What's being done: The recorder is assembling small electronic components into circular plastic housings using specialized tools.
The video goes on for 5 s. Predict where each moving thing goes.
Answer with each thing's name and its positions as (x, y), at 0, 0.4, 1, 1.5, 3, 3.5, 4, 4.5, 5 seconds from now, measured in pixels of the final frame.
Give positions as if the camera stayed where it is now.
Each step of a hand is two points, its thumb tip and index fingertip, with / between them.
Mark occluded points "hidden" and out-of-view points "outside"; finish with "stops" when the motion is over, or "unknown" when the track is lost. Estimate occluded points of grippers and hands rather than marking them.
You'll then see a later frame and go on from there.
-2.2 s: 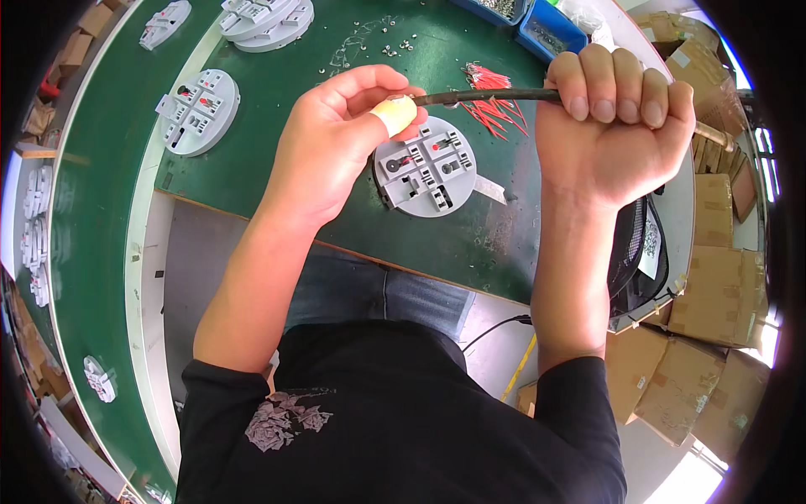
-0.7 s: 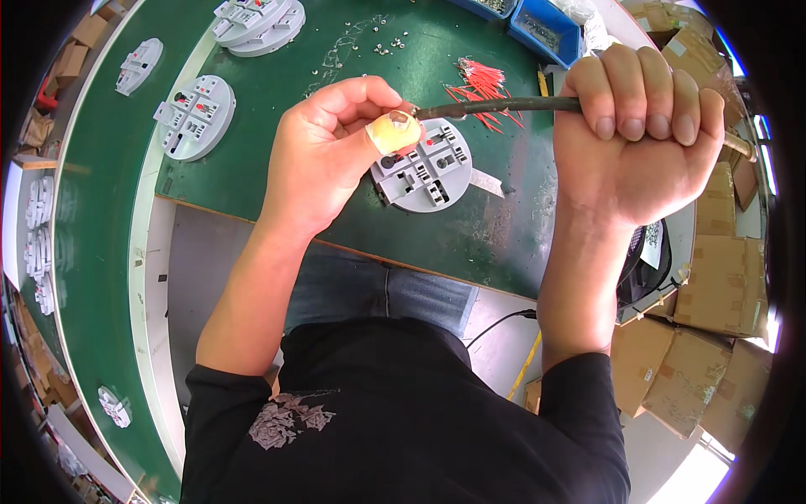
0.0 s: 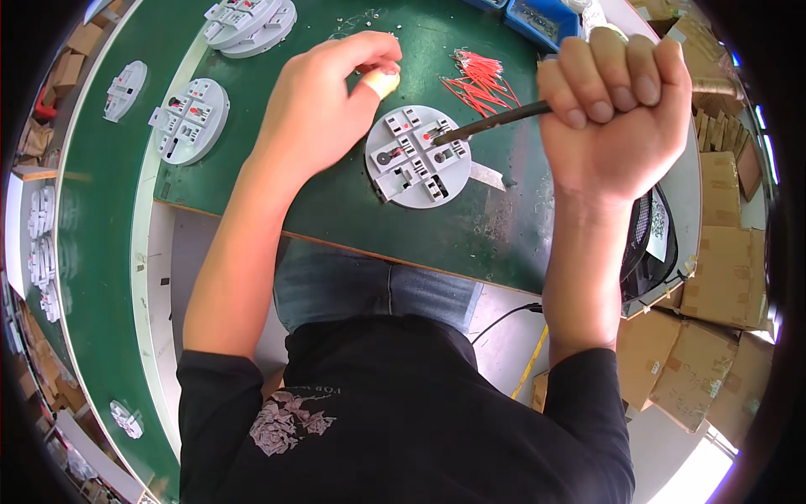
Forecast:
long metal rod tool with tan wrapped handle: (573, 103) (594, 111) (561, 112) (531, 121) (515, 172) (513, 170) (474, 221) (492, 191) (560, 148)
round gray plastic housing: (418, 157) (418, 157) (430, 158) (426, 158) (411, 158) (425, 163) (404, 165) (403, 185) (282, 170)
left hand: (383, 81)/(395, 61) (391, 113)/(395, 60) (440, 212)/(448, 115) (448, 211)/(446, 119) (363, 161)/(380, 66) (404, 199)/(401, 78) (379, 206)/(380, 70) (348, 161)/(382, 95) (213, 169)/(212, 129)
right hand: (664, 45)/(647, 107) (680, 82)/(665, 112) (697, 107)/(639, 84) (648, 111)/(552, 133) (443, 153)/(435, 133) (439, 146)/(440, 132) (420, 167)/(426, 140) (419, 171)/(424, 152) (492, 127)/(492, 114)

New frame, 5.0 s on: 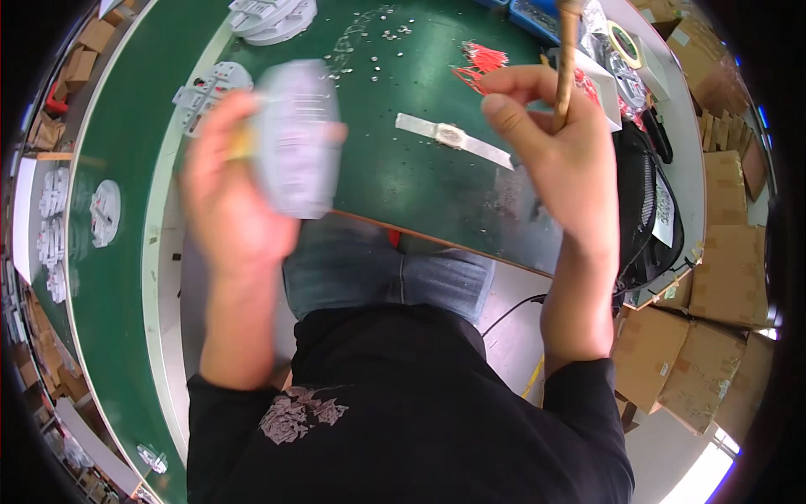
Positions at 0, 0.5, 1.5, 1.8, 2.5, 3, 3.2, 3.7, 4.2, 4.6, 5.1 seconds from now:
long metal rod tool with tan wrapped handle: (559, 120) (520, 84) (530, 91) (514, 129) (510, 112) (521, 146) (488, 194) (592, 48) outside (533, 24) (565, 55)
round gray plastic housing: (297, 139) (99, 303) (101, 338) stops
round gray plastic housing: (105, 213) (105, 213) (317, 113) (405, 125) (408, 142) (395, 152) (396, 145) (344, 90) (419, 121) (421, 129) (421, 129)
short red wire: hidden hidden hidden hidden (438, 132) (435, 138) (418, 116) (378, 69) hidden hidden hidden
left hand: (230, 139)/(233, 99) (81, 278)/(70, 272) (290, 125)/(266, 58) (407, 125)/(404, 39) (409, 141)/(419, 78) (408, 148)/(401, 81) (396, 140)/(393, 82) (339, 92)/(344, 56) (430, 171)/(441, 152) (379, 71)/(386, 52) (389, 83)/(400, 65)
right hand: (494, 102)/(494, 92) (489, 86)/(496, 85) (481, 82)/(481, 81) (455, 118)/(457, 104) (472, 120)/(489, 93) (460, 146)/(465, 126) (453, 161)/(442, 138) (595, 42)/(569, 51) outside outside/(610, 24) (681, 39)/(668, 83)

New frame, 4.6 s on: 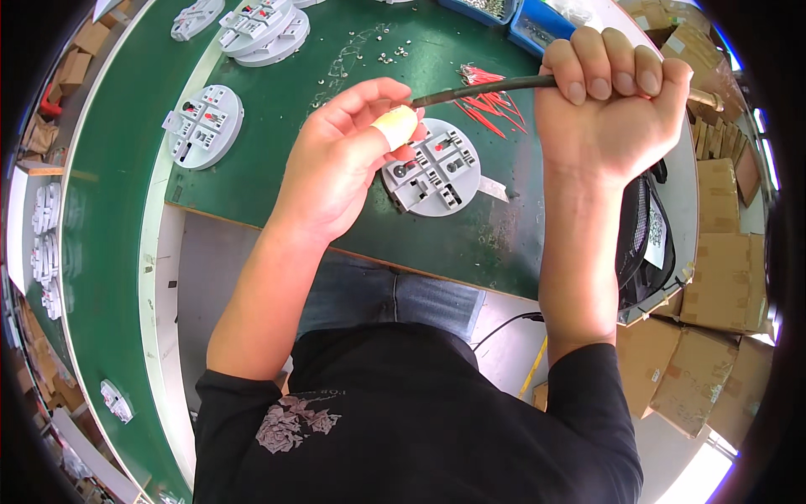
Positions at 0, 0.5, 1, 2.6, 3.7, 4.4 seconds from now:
long metal rod tool with tan wrapped handle: (567, 81) (598, 127) (609, 148) (553, 129) (525, 177) (512, 203)
short red wire: hidden hidden hidden hidden (460, 119) (434, 172)
left hand: (399, 116)/(405, 93) (414, 137)/(425, 115) (446, 155)/(443, 107) (461, 210)/(457, 126) (379, 177)/(405, 95) (381, 193)/(390, 93)
right hand: (661, 51)/(646, 94) (714, 127)/(691, 172) (714, 142)/(687, 186) (543, 115)/(507, 157) (459, 137)/(464, 119) (452, 185)/(445, 167)

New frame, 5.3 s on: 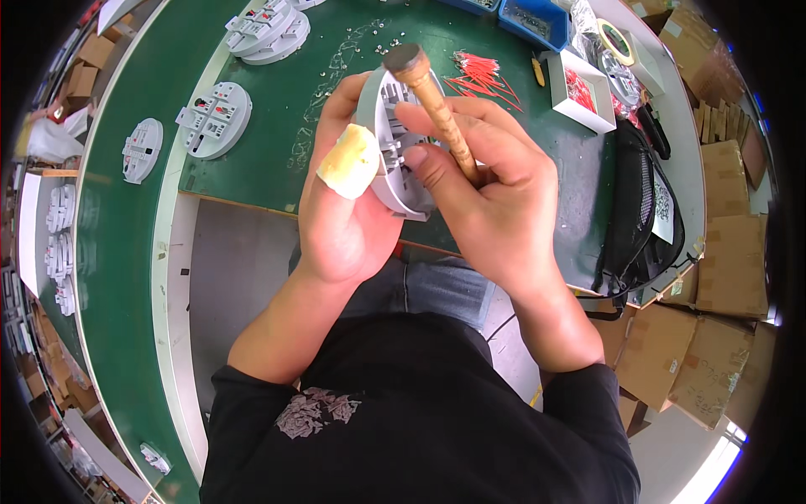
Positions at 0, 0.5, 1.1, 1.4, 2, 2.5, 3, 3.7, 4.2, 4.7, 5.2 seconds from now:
long metal rod tool with tan wrapped handle: (471, 174) (478, 161) (494, 76) (487, 74) (514, 67) (528, 116) (504, 145) (493, 145) (509, 95) (472, 168) (609, 43)
round gray plastic housing: (401, 141) (390, 180) (116, 251) (130, 245) (103, 289) stops
round gray plastic housing: (141, 150) (141, 150) (141, 150) (141, 150) (131, 197) (166, 137) (415, 144) (400, 133) (429, 126) (418, 123) (465, 90)
short red wire: hidden hidden hidden hidden hidden (482, 102) (443, 130) (427, 126) (445, 118) hidden hidden
left hand: (355, 140)/(388, 77) (356, 164)/(381, 112) (103, 250)/(89, 233) (105, 254)/(91, 230) (142, 211)/(117, 180) (149, 164)/(136, 130) (403, 143)/(420, 72) (392, 130)/(401, 63) (417, 134)/(436, 80) (417, 106)/(416, 71) (473, 141)/(495, 119)
right hand: (417, 147)/(413, 120) (410, 157)/(415, 138) (471, 91)/(481, 87) (470, 87)/(483, 86) (493, 69)/(499, 80) (488, 98)/(490, 99) (455, 130)/(469, 119) (439, 129)/(460, 119) (465, 70)/(497, 101) (465, 145)/(452, 114) (661, 15)/(633, 31)

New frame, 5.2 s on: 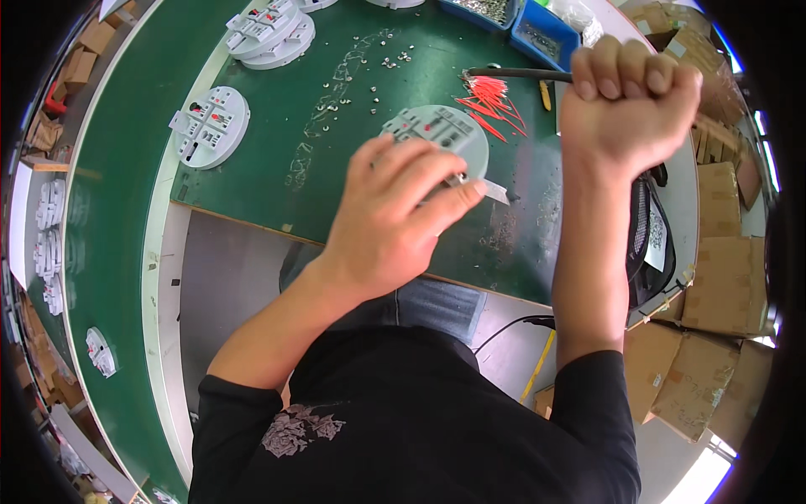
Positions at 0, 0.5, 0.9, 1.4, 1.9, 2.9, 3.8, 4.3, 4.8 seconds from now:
long metal rod tool with tan wrapped handle: (604, 81) (544, 44) (578, 86) (584, 95) (537, 74) (379, 89) (477, 172) (476, 182) (452, 216)
round gray plastic housing: (435, 149) (463, 140) (463, 140) (463, 140) (381, 140) (375, 178) (383, 213) (351, 214) (296, 208)
short red wire: hidden hidden hidden hidden hidden hidden (407, 127) (371, 143) (342, 191)
left hand: (446, 203)/(469, 180) (427, 155)/(433, 138) (419, 108)/(432, 92) (452, 132)/(434, 89) (413, 181)/(394, 91) (417, 216)/(385, 122) (363, 236)/(347, 117) (281, 203)/(356, 118) (260, 217)/(290, 114)
right hand: (670, 43)/(635, 65) (605, 11)/(574, 33) (658, 53)/(650, 92) (667, 52)/(655, 85) (658, 1)/(605, 12) (417, 13)/(401, 126) (398, 147)/(399, 151) (375, 155)/(374, 130) (356, 195)/(346, 174)

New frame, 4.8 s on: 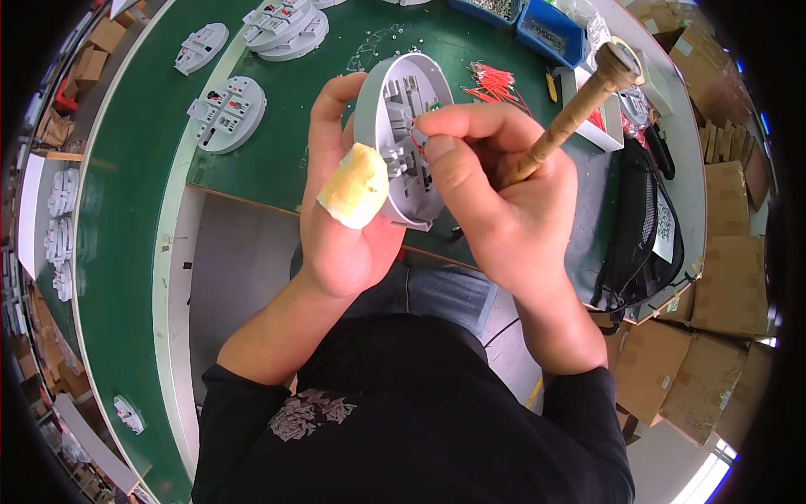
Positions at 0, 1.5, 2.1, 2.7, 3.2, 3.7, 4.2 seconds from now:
long metal rod tool with tan wrapped handle: (516, 174) (512, 151) (491, 169) (559, 141) (533, 119) (543, 122) (502, 154)
round gray plastic housing: (404, 140) (422, 178) (402, 187) (272, 153) (201, 192) (126, 249) (126, 249)
round gray plastic housing: (200, 48) (200, 48) (200, 48) (200, 48) (200, 48) (142, 109) (395, 141)
short red wire: (421, 142) hidden (411, 161) hidden hidden hidden hidden
short red wire: hidden hidden hidden hidden hidden (504, 105) (441, 132)
left hand: (362, 146)/(372, 71) (396, 169)/(410, 93) (371, 175)/(396, 108) (217, 152)/(224, 115) (127, 187)/(113, 169) (120, 135)/(118, 114) (382, 143)/(379, 68)
right hand: (434, 147)/(425, 129) (429, 152)/(431, 135) (415, 167)/(417, 149) (510, 127)/(513, 131) (506, 116)/(515, 118) (514, 114)/(514, 108) (464, 150)/(445, 121)

